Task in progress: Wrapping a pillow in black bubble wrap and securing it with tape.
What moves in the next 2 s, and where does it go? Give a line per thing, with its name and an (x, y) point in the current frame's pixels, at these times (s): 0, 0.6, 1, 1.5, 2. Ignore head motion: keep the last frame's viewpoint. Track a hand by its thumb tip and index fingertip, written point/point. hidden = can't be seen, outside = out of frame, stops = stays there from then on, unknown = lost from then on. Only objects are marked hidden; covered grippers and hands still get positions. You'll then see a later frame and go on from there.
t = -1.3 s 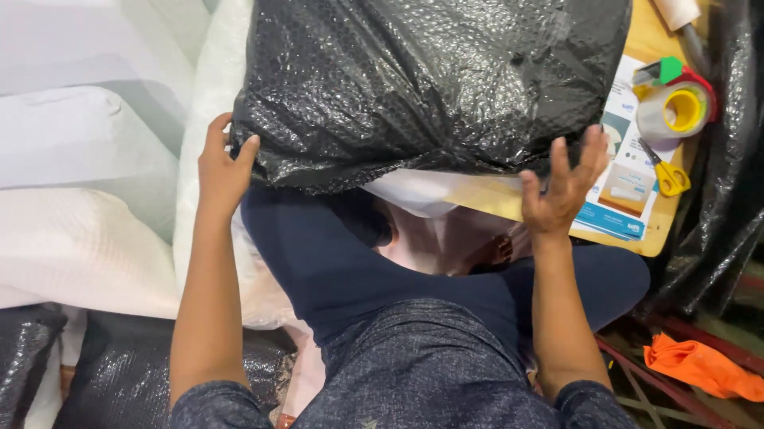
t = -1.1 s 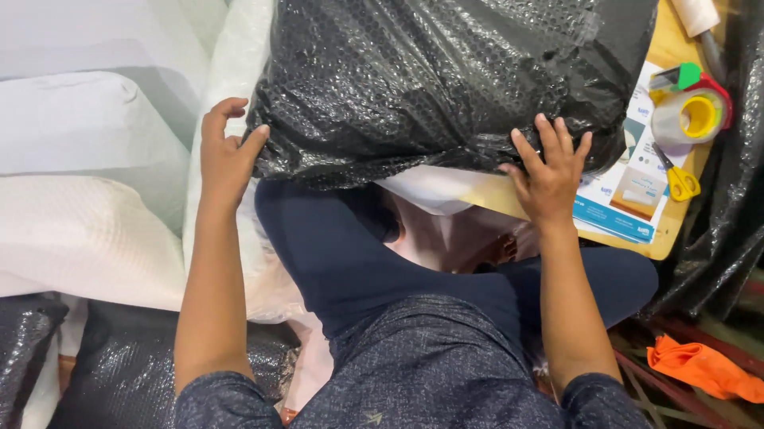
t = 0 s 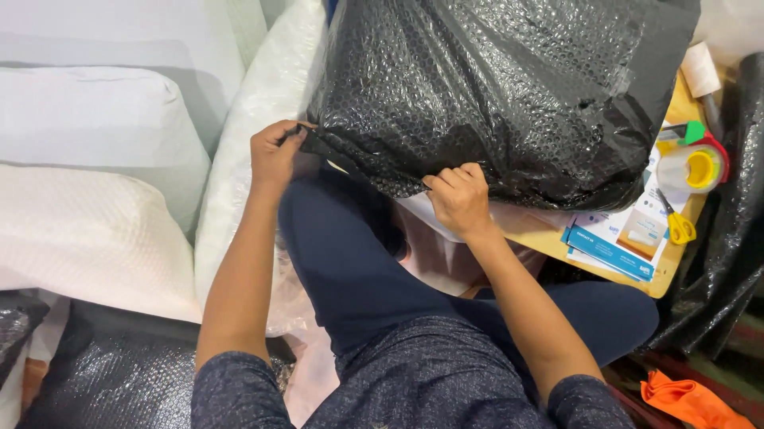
left hand: (305, 128)/(312, 128) (288, 120)/(293, 126) (281, 112)/(295, 125) (278, 98)/(291, 117) (293, 85)/(288, 114)
right hand: (426, 186)/(428, 184) (424, 173)/(429, 175) (425, 169)/(432, 173) (451, 163)/(462, 169) (460, 162)/(467, 165)

